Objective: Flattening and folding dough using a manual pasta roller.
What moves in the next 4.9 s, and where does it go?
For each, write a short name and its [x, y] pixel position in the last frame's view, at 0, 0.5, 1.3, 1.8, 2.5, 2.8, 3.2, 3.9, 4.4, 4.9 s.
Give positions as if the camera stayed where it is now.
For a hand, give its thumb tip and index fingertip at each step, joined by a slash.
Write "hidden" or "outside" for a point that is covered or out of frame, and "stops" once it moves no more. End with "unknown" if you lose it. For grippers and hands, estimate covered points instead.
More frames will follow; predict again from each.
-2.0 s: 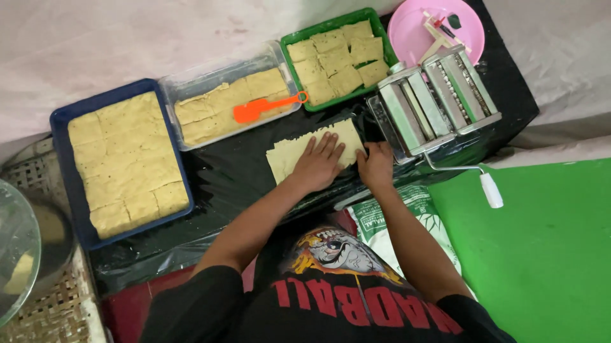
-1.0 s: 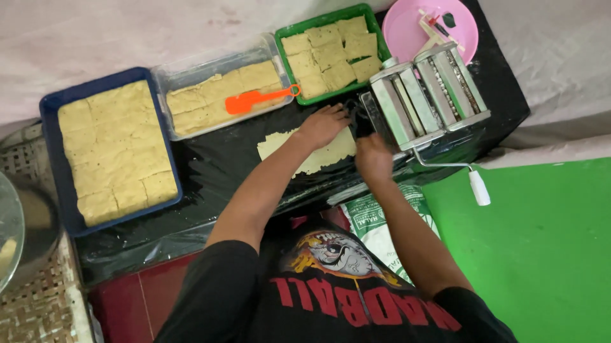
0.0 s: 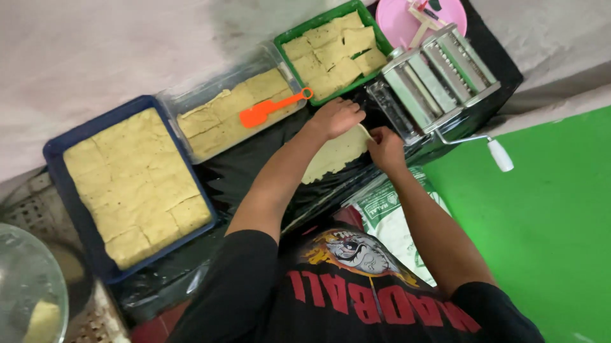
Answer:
pale yellow dough sheet: [334, 154] [319, 149] [313, 159] [313, 161] [310, 148] [311, 150] [323, 164] [324, 159] [323, 153] [320, 155]
left hand: [353, 120]/[353, 119] [306, 144]/[304, 143] [341, 173]/[350, 148] [338, 161]/[347, 138] [339, 178]/[348, 152] [340, 183]/[348, 157] [327, 161]/[336, 138] [331, 145]/[335, 125] [324, 133]/[329, 111] [302, 135]/[304, 114]
right hand: [369, 140]/[373, 133] [327, 167]/[325, 161] [351, 186]/[352, 182] [364, 189]/[364, 186] [363, 193]/[363, 190] [359, 190]/[361, 189] [364, 197]/[365, 193] [344, 156]/[347, 147] stops

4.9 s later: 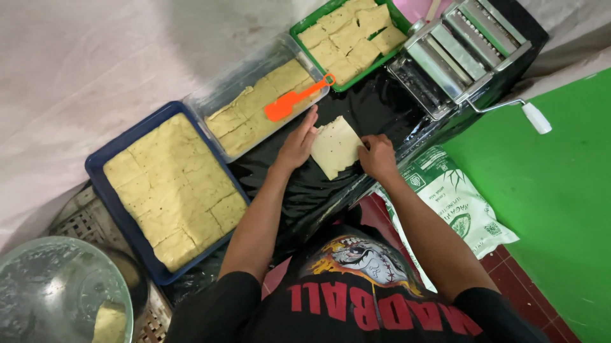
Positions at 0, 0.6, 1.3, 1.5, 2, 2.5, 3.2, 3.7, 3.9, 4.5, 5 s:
pale yellow dough sheet: [336, 148] [338, 147] [353, 127] [374, 121] [453, 95] [490, 55] [481, 53] [481, 46] [481, 38] [453, 57] [458, 47]
pasta roller crank with white grip: [520, 104] [520, 104] [520, 104] [520, 104] [523, 115] [525, 124] [490, 136] [444, 160] [444, 164] [527, 134] [479, 125]
left hand: [316, 129]/[315, 108] [326, 133]/[341, 114] [342, 128]/[346, 118] [366, 122]/[375, 108] [442, 89]/[455, 72] [477, 49]/[490, 35] [474, 47]/[485, 34] [483, 35]/[495, 16] [460, 19]/outside [390, 65]/[416, 60] [381, 64]/[411, 60]
right hand: [361, 147]/[364, 139] [353, 144]/[363, 136] [358, 144]/[360, 128] [382, 130]/[387, 126] [531, 98]/[519, 94] [529, 130]/[541, 120] [495, 134]/[504, 141] [442, 165]/[449, 174] [440, 169]/[448, 183] [533, 126]/[546, 136] [493, 120]/[494, 127]

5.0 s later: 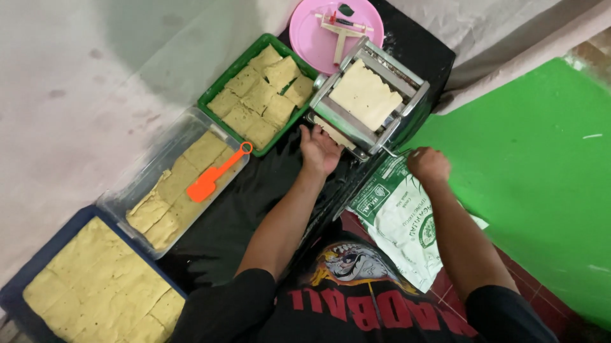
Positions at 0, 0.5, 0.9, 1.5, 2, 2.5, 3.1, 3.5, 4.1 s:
pale yellow dough sheet: [363, 97] [363, 94] [359, 111] [347, 120] [333, 138] [325, 151] [320, 151] [315, 158] [310, 173]
pasta roller crank with white grip: [407, 154] [388, 192] [427, 183] [400, 162] [390, 195] [446, 144] [385, 181] [394, 198] [441, 147]
left hand: [299, 125]/[326, 115] [298, 130]/[321, 118] [293, 146]/[316, 134] [290, 144]/[314, 133] [286, 144]/[310, 135] [279, 157]/[304, 147] [269, 164]/[296, 153] [259, 176]/[285, 165] [259, 192]/[275, 184]
right hand: [414, 151]/[418, 156] [386, 202]/[392, 208] [437, 184]/[444, 194] [406, 161]/[407, 165] [389, 206]/[397, 211] [453, 136]/[459, 144] [384, 190]/[387, 191] [390, 204]/[401, 209] [449, 145]/[453, 147]

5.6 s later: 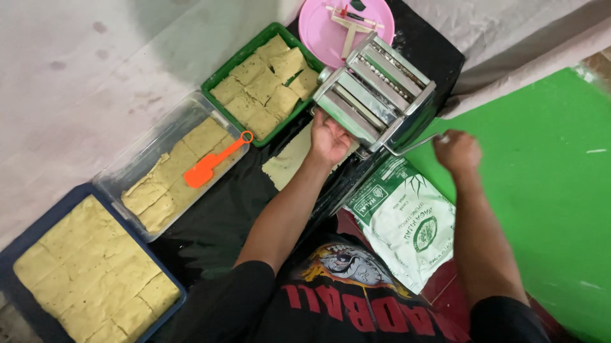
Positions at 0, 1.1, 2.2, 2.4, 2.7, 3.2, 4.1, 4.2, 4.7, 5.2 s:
pale yellow dough sheet: [302, 156] [310, 143] [302, 162] [297, 164] [298, 165] [300, 166] [287, 175] [284, 174] [281, 180] [274, 177]
pasta roller crank with white grip: [433, 137] [451, 128] [457, 134] stops
left hand: [318, 108]/[345, 102] [326, 129]/[324, 119] [281, 181]/[273, 167] [268, 179]/[259, 166] [306, 176]/[296, 151] [300, 159]/[300, 142] [277, 159]/[280, 154] [266, 171]/[266, 167] [268, 190]/[273, 174] [315, 185]/[308, 158]
right hand: [436, 136]/[443, 138] [445, 132]/[465, 133] [329, 161]/[326, 151] [324, 147]/[319, 131] [305, 150]/[304, 124] [319, 151]/[315, 128] [313, 181]/[311, 174] [302, 193]/[298, 185] [293, 199]/[289, 192] [313, 168]/[312, 158]

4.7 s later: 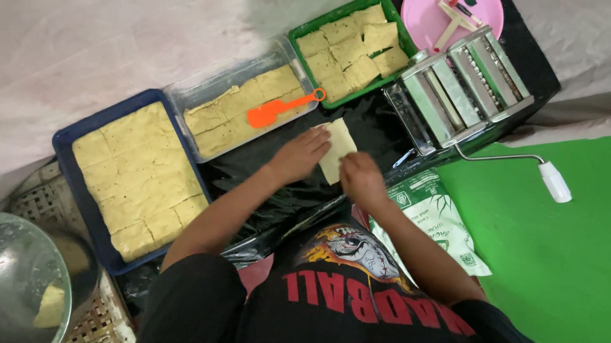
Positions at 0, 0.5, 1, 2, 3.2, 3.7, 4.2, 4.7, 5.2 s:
pale yellow dough sheet: [334, 151] [326, 147] [337, 160] [336, 157] [471, 108] [471, 104] [468, 105] [489, 106] [457, 117]
pasta roller crank with white grip: [538, 160] [538, 160] [538, 160] [538, 160] [538, 160] [551, 167] [570, 164] outside outside
left hand: [317, 157]/[328, 143] [364, 168]/[366, 139] [348, 145]/[353, 121] [340, 154]/[354, 143] [462, 97]/[481, 91] [466, 94]/[480, 90] [464, 96]/[479, 92] [477, 100]/[494, 89] [440, 109]/[448, 96]
right hand: [340, 173]/[339, 164] [371, 149]/[374, 139] [360, 157]/[363, 144] [354, 161]/[363, 149] [544, 173]/[565, 167] [532, 168]/[547, 165] [539, 164]/[542, 171] [502, 174]/[539, 153] [473, 122]/[474, 112]

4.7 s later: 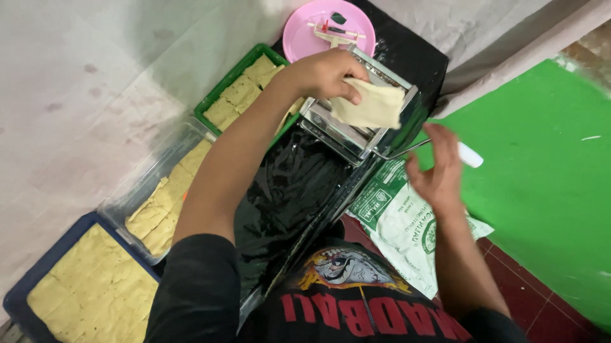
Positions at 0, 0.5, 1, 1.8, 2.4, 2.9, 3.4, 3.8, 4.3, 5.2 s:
pale yellow dough sheet: [369, 105] [355, 122] [353, 99] [354, 109] [355, 101] [369, 101] [360, 104] [353, 94] [354, 89] [347, 99]
left hand: [356, 104]/[366, 90] [340, 121]/[343, 107] [324, 103]/[328, 78] [340, 97]/[357, 70] [340, 88]/[345, 78] [313, 98]/[325, 105] [350, 110]/[368, 49] [352, 95]/[358, 70] [350, 89]/[356, 76] [342, 96]/[350, 81]
right hand: [413, 153]/[427, 125] [365, 122]/[364, 113] [357, 96]/[357, 87] [354, 102]/[350, 92] [363, 116]/[366, 108] [370, 108]/[371, 101] [362, 101]/[360, 85] [365, 88]/[361, 72] [357, 127]/[359, 109] [350, 134]/[350, 118]

